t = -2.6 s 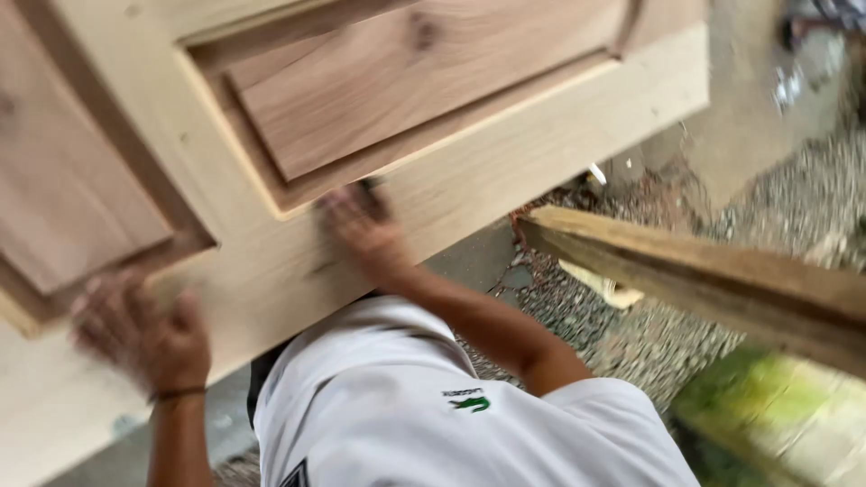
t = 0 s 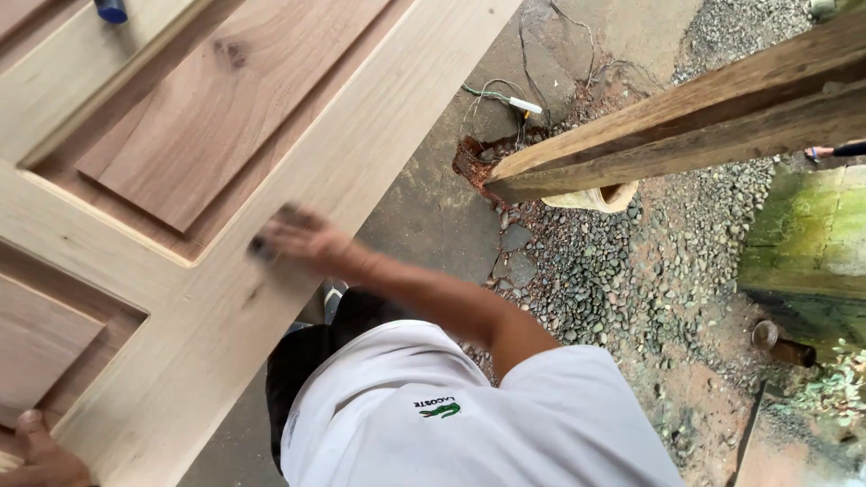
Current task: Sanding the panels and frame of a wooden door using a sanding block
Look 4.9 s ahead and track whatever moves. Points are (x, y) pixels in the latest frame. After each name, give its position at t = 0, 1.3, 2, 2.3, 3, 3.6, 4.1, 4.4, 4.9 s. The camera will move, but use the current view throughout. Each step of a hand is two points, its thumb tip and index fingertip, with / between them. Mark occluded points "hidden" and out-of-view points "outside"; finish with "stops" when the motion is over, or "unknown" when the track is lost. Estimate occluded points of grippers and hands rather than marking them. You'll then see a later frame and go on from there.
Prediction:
black sanding block: (273, 233) (296, 236) (342, 236) (260, 356) (293, 241) (229, 283) (192, 297) (159, 355) (93, 417)
right hand: (295, 241)/(258, 243) (309, 258)/(285, 241) (359, 253)/(324, 259) (294, 364)/(262, 365) (308, 256)/(286, 243) (255, 288)/(226, 283) (224, 313)/(172, 315) (193, 365)/(145, 369) (134, 423)/(89, 425)

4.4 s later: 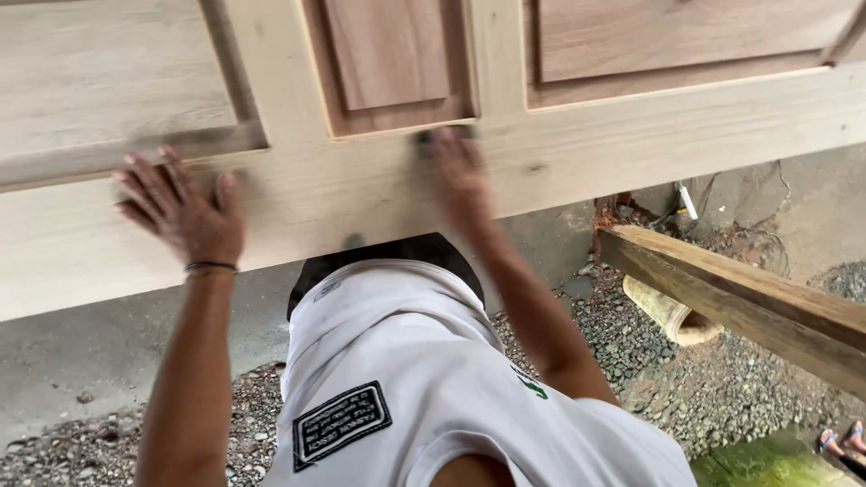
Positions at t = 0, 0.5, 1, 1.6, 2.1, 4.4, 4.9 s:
black sanding block: (444, 141) (376, 139) (351, 148) (307, 193) (348, 190) (595, 126) (309, 148)
left hand: (234, 173)/(172, 140) (283, 186)/(251, 138) (261, 166)/(214, 126) (226, 178)/(196, 141) (271, 174)/(228, 139) (461, 181)/(445, 133) (197, 176)/(157, 136)
right hand: (447, 168)/(433, 141) (387, 169)/(373, 142) (357, 170)/(338, 148) (323, 220)/(294, 201) (363, 219)/(347, 188) (572, 145)/(574, 122) (321, 173)/(308, 142)

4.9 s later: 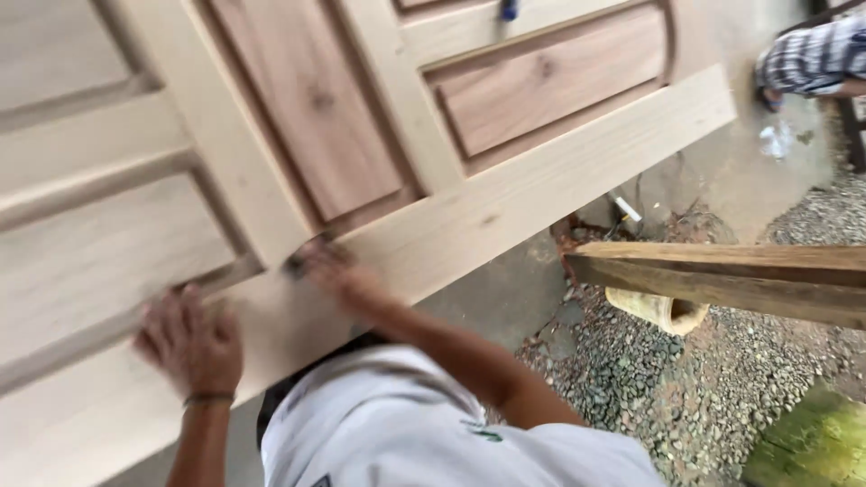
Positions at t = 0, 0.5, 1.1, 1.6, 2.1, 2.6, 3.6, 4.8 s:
black sanding block: (311, 257) (379, 211) (410, 195) (391, 199) (330, 236) (383, 205) (371, 217) (359, 203)
left hand: (231, 307)/(191, 284) (227, 294)/(190, 270) (227, 205)/(185, 186) (207, 173)/(183, 166) (209, 174)/(190, 173) (206, 169)/(186, 169) (214, 180)/(195, 180) (213, 180)/(195, 177)
right hand: (326, 274)/(309, 252) (391, 225)/(379, 212) (413, 197)/(396, 198) (386, 207)/(379, 204) (335, 242)/(321, 231) (391, 201)/(388, 209) (373, 219)/(363, 216) (359, 207)/(343, 214)

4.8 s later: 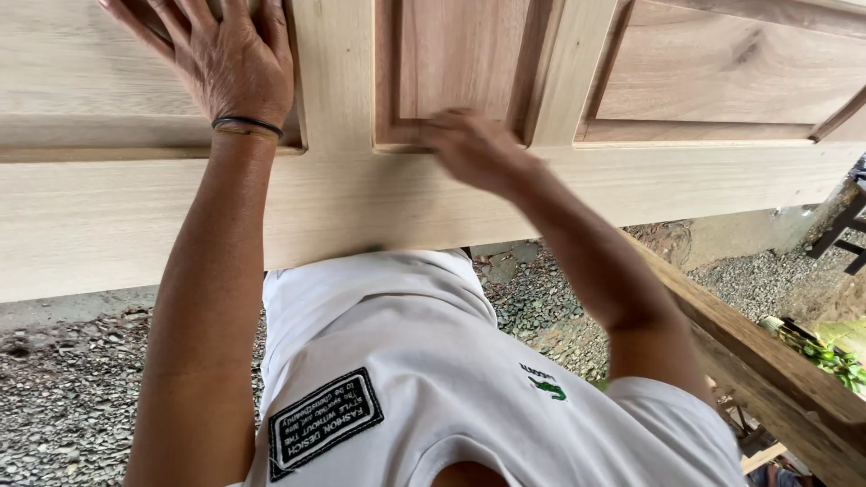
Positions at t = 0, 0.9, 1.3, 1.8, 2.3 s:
black sanding block: (438, 135) (446, 140) (391, 130) stops
left hand: (264, 1)/outside outside outside outside outside
right hand: (436, 139)/(413, 139) (439, 142)/(429, 140) (377, 139)/(376, 138) (379, 130)/(377, 131) (398, 143)/(388, 121)

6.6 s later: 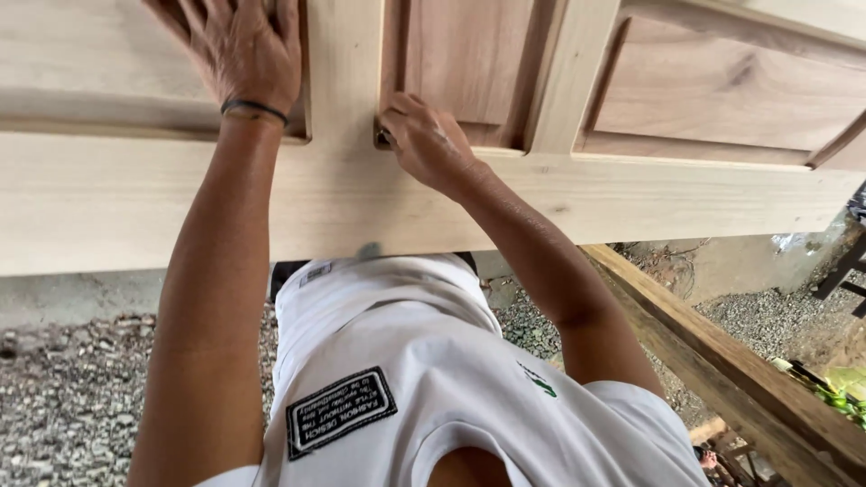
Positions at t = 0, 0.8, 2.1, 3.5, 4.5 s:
black sanding block: (386, 134) (466, 139) (474, 133) (529, 134) (490, 137)
right hand: (407, 119)/(398, 131) (472, 124)/(464, 119) (553, 202)/(586, 194) stops

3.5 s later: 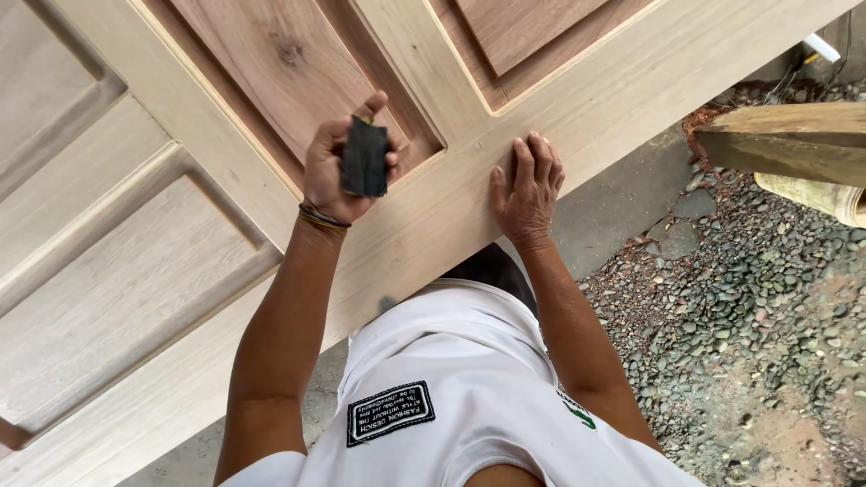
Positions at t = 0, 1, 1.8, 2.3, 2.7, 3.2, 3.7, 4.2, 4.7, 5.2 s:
black sanding block: (364, 157) (407, 156) (416, 135) (416, 124) (414, 118) (414, 152) (407, 117) (391, 93) (414, 125) (436, 154)
left hand: (355, 122)/(381, 98) (413, 160)/(408, 150) (422, 141)/(414, 132) (419, 130)/(412, 133) (422, 130)/(411, 131) (419, 157)/(411, 150) (408, 128)/(398, 120) (388, 109)/(392, 106) (417, 136)/(408, 131) (415, 167)/(415, 153)
right hand: (496, 169)/(517, 140) (495, 166)/(516, 137) (494, 165)/(514, 136) (496, 162)/(515, 133) (497, 167)/(514, 138) (494, 168)/(512, 139) (495, 169)/(513, 140) (495, 167)/(515, 138) (495, 167)/(512, 140) (425, 163)/(431, 157)

